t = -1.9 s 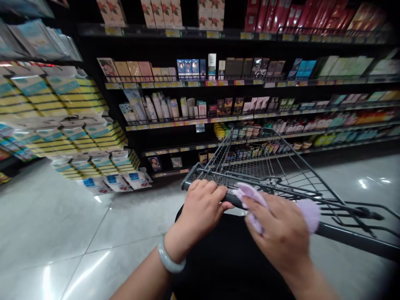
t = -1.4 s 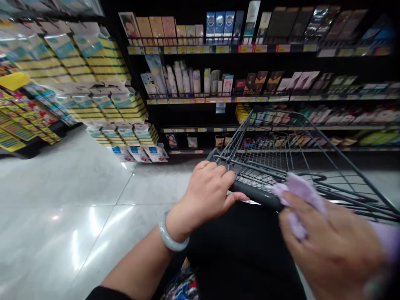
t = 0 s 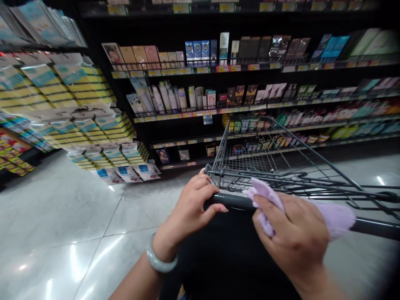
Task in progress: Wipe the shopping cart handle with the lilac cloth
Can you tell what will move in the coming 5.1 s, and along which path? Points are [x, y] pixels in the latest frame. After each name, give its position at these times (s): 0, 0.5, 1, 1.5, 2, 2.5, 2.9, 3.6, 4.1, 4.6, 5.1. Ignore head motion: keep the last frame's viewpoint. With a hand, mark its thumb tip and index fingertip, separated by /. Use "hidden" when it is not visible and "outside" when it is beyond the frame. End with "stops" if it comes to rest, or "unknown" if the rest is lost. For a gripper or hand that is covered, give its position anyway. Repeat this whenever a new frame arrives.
gray wire shopping cart: [275, 167] [273, 165] [278, 168] [274, 162] [272, 163] [267, 162] [263, 160] [256, 157] [247, 160] [242, 166] [237, 165]
lilac cloth: [294, 208] [331, 214] [349, 219] [333, 230] [357, 243] [358, 246] [393, 247] [333, 205] [335, 200] [343, 178] [317, 163]
left hand: [228, 210]/[222, 195] [260, 239]/[253, 217] [263, 256]/[266, 229] [286, 273]/[263, 227] [299, 251]/[288, 219] [275, 213]/[259, 208] [294, 213]/[273, 209] [269, 181]/[264, 183] [280, 186]/[271, 187] [280, 188]/[267, 189] [290, 189]/[267, 192]
right hand: [263, 207]/[259, 196] [302, 217]/[299, 210] [319, 223]/[314, 214] [308, 237]/[300, 229] [338, 254]/[324, 242] [338, 256]/[321, 239] [312, 229]/[298, 215] [286, 193]/[286, 189] [285, 186]/[288, 182] [298, 170]/[298, 169] [296, 178]/[289, 173]

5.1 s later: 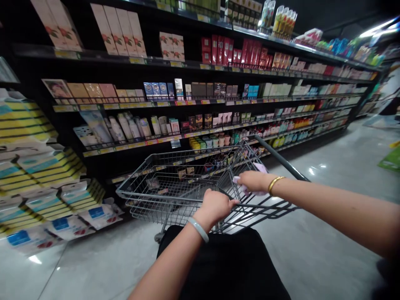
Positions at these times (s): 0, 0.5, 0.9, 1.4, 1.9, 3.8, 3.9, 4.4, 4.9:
gray wire shopping cart: [199, 187] [198, 186] [198, 183] [199, 183] [201, 182] [193, 182] [193, 181] [194, 179] [196, 179]
lilac cloth: [255, 173] [253, 153] [246, 158] [245, 162] [254, 181] hidden [231, 185] [231, 178] [234, 182]
left hand: [239, 200]/[226, 207] [261, 210]/[239, 213] [255, 200]/[239, 210] [256, 201]/[239, 210] [258, 207]/[239, 209] [240, 205]/[224, 209] stops
right hand: [246, 188]/[241, 185] [242, 166]/[240, 165] [239, 173]/[237, 172] [243, 177]/[241, 179] [256, 201]/[253, 201] unknown

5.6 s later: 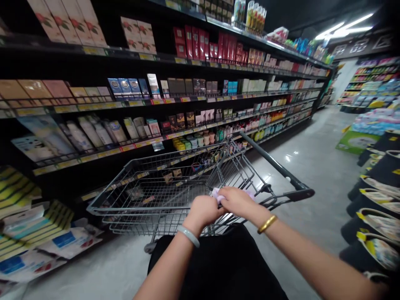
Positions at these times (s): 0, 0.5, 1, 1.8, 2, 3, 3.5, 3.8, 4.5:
lilac cloth: [228, 195] [241, 193] [243, 202] [238, 193] [240, 194] [245, 196] [238, 188] [237, 185] [240, 183]
left hand: [228, 207]/[214, 210] [217, 208]/[207, 209] [218, 202]/[205, 207] [218, 202]/[206, 206] [218, 201]/[206, 206] [219, 204]/[207, 208] [203, 199]/[193, 207] [205, 197]/[195, 205] [199, 198]/[190, 205]
right hand: [225, 201]/[222, 202] [225, 204]/[224, 197] [232, 209]/[227, 209] [224, 199]/[219, 191] [223, 196]/[221, 193] [229, 198]/[229, 194] [218, 188]/[221, 187] [220, 186]/[223, 187] [227, 186]/[228, 179]

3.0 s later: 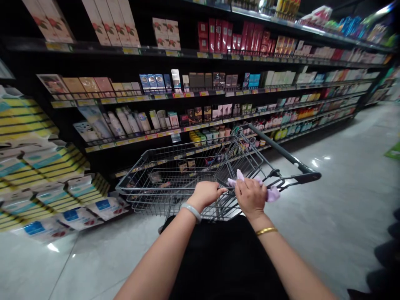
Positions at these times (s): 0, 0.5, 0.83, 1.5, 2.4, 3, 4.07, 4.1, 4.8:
gray wire shopping cart: [201, 175] [200, 173] [201, 172] [202, 173] [202, 169] [204, 163] stops
lilac cloth: [253, 185] [248, 177] [247, 175] [251, 173] [219, 180] [223, 177] [206, 186] [208, 185] [214, 167]
left hand: [228, 189]/[216, 192] [213, 183]/[203, 190] [215, 182]/[205, 189] [210, 182]/[201, 188] [211, 177]/[203, 183] [213, 172]/[204, 179] [193, 178]/[183, 186] stops
right hand: [238, 185]/[238, 182] [228, 175]/[231, 175] [230, 174]/[233, 175] [237, 175]/[238, 169] [219, 186]/[214, 182] [225, 181]/[223, 174] [207, 190]/[205, 187] [209, 189]/[207, 186] [210, 174]/[209, 169]

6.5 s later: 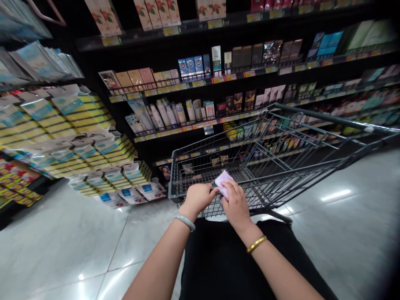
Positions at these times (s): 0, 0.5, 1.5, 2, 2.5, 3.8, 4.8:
gray wire shopping cart: [253, 163] [249, 162] [248, 159] [244, 162] [238, 166] [241, 164] [243, 160]
lilac cloth: [224, 182] [226, 189] [238, 198] [233, 204] [238, 209] [224, 188] [234, 205]
left hand: [220, 188]/[210, 194] [212, 189]/[200, 197] [216, 187]/[204, 195] [216, 188]/[204, 195] [217, 188]/[205, 196] [216, 188]/[205, 196] [228, 189]/[222, 196]
right hand: [229, 193]/[225, 182] [226, 199]/[221, 191] [222, 202]/[217, 199] [223, 208]/[218, 209] [229, 212]/[224, 214] [227, 198]/[221, 197] [234, 206]/[230, 201]

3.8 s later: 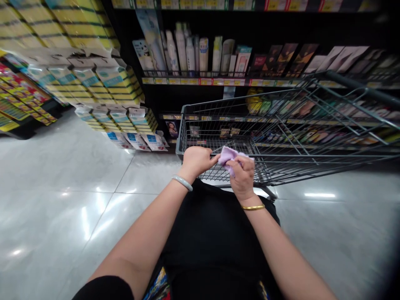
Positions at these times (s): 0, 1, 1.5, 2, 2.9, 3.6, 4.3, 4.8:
gray wire shopping cart: [262, 137] [268, 133] [278, 135] [283, 144] [299, 150] [300, 147] [328, 166] [335, 171]
lilac cloth: [231, 158] [237, 177] [249, 192] [241, 200] [284, 232] [295, 230] [339, 248] hidden
left hand: [223, 155]/[207, 160] [237, 160]/[226, 165] [254, 179]/[244, 178] [246, 181]/[227, 183] [300, 225]/[277, 219] [310, 237]/[284, 221] [339, 256]/[308, 234] [371, 274]/[333, 247]
right hand: [231, 169]/[225, 166] [235, 177]/[233, 172] [249, 189]/[250, 184] [245, 197]/[247, 193] [288, 222]/[292, 219] [291, 220]/[293, 219] [343, 243]/[343, 239] unknown

